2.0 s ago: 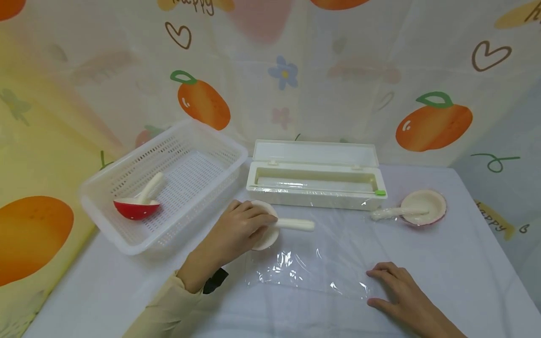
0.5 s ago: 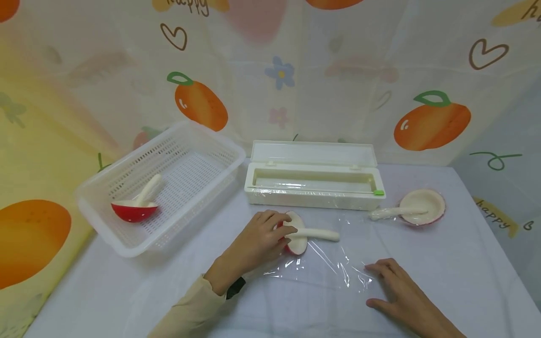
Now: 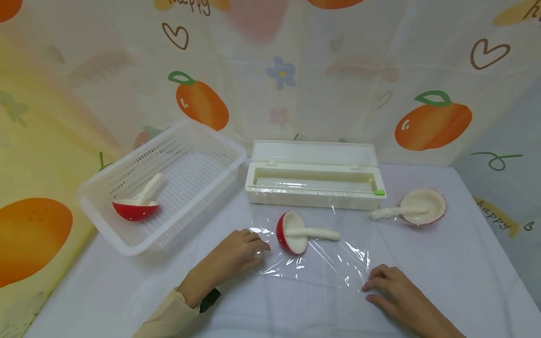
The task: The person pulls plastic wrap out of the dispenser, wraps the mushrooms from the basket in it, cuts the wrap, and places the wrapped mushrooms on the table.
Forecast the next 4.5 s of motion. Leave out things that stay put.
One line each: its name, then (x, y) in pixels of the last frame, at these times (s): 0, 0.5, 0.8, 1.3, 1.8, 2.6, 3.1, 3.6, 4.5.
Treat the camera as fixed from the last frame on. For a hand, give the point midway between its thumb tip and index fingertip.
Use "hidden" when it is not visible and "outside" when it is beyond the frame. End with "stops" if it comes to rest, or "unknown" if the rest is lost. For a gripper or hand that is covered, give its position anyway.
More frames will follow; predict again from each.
red-capped toy mushroom: (300, 233) (300, 233) (300, 233) (300, 233) (300, 233) (300, 233) (298, 224) (299, 220) (300, 218)
sheet of clear plastic wrap: (313, 252) (312, 250) (312, 249) (312, 247) (313, 241) (313, 234) (312, 225) (312, 219) (311, 217)
left hand: (261, 256) (250, 274) (249, 265) (252, 257) (253, 248) (253, 229) (255, 220) (260, 210) (277, 204)
right hand: (357, 294) (358, 292) (356, 296) (357, 290) (361, 275) (359, 261) (358, 243) (351, 224) (330, 227)

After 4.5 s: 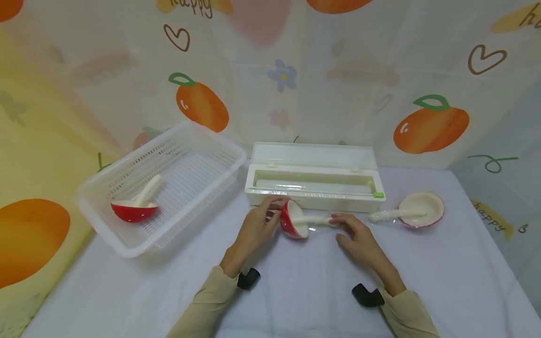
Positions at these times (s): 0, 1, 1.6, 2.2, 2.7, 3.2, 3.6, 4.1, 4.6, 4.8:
red-capped toy mushroom: (300, 220) (302, 221) (303, 213) (301, 219) (301, 218) (302, 214) (303, 208) (304, 195) (304, 188) (304, 193)
sheet of clear plastic wrap: (311, 219) (313, 218) (314, 214) (314, 217) (314, 215) (314, 212) (315, 208) (316, 198) stops
left hand: (277, 205) (279, 207) (289, 214) (288, 217) (289, 217) (291, 213) (293, 206) (294, 192) (295, 184) (295, 190)
right hand: (330, 229) (332, 224) (333, 222) (329, 232) (331, 230) (333, 226) (335, 217) (338, 203) (341, 194) (343, 199)

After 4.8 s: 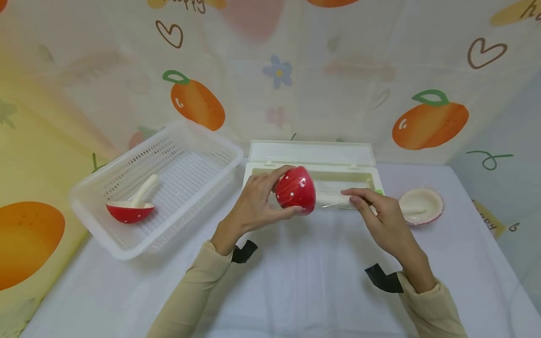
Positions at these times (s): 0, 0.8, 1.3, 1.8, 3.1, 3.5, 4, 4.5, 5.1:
red-capped toy mushroom: (302, 192) (304, 226) (303, 232) (307, 230) (314, 229) stops
sheet of clear plastic wrap: (314, 195) (318, 222) (318, 227) (319, 227) (341, 227) stops
left hand: (292, 189) (292, 218) (292, 226) (286, 221) (279, 209) (295, 198) (325, 188) (350, 187) (369, 189)
right hand: (341, 197) (336, 226) (331, 233) (331, 234) (361, 204) (365, 190) stops

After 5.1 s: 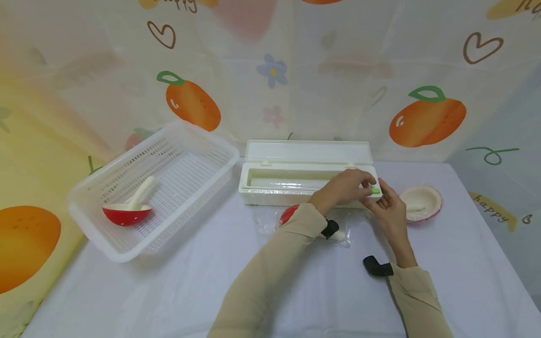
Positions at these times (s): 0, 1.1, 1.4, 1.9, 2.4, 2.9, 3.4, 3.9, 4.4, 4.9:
green sliding cutter: (374, 191) (364, 190) (353, 188) (323, 189) (291, 187) (269, 187) (246, 187) (258, 188) (288, 188) (317, 190)
left hand: (367, 188) (355, 189) (347, 190) (316, 190) (285, 189) (263, 188) (240, 187) (253, 188) (282, 189) (312, 190)

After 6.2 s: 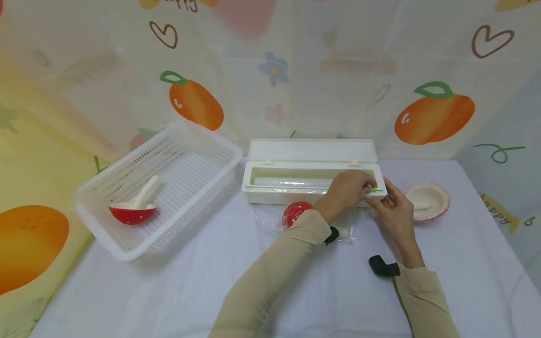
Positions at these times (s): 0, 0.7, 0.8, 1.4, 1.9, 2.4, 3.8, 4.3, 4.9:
red-capped toy mushroom: (297, 214) (297, 214) (297, 214) (297, 214) (297, 214) (297, 214) (302, 229) (302, 229) (303, 235)
sheet of clear plastic wrap: (286, 217) (286, 217) (286, 217) (286, 217) (316, 218) (316, 215) (312, 225) (310, 226) (307, 232)
left hand: (366, 187) (372, 197) (370, 196) (323, 187) (289, 192) (281, 194) (281, 216) (283, 230) (276, 234)
right hand: (370, 188) (371, 188) (370, 187) (370, 188) (360, 196) (355, 199) (323, 237) (318, 229) (317, 235)

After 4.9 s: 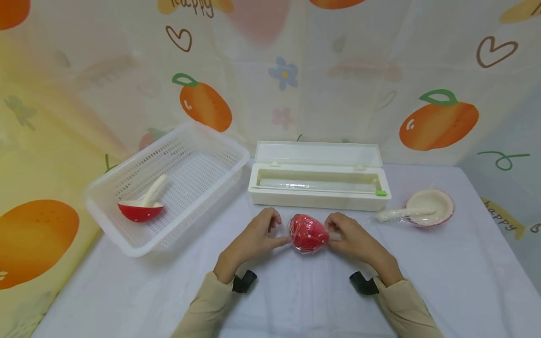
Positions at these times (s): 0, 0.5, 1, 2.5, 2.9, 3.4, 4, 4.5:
red-capped toy mushroom: (310, 234) (309, 239) (313, 240) (369, 241) (399, 240) (407, 239) stops
sheet of clear plastic wrap: (313, 234) (313, 239) (317, 241) (373, 241) (401, 240) (408, 239) stops
left hand: (281, 235) (287, 231) (291, 228) (292, 232) (291, 232) (283, 224) (267, 191) (261, 182)
right hand: (322, 236) (319, 239) (326, 240) (372, 245) (404, 242) (425, 235) (378, 205) (366, 184)

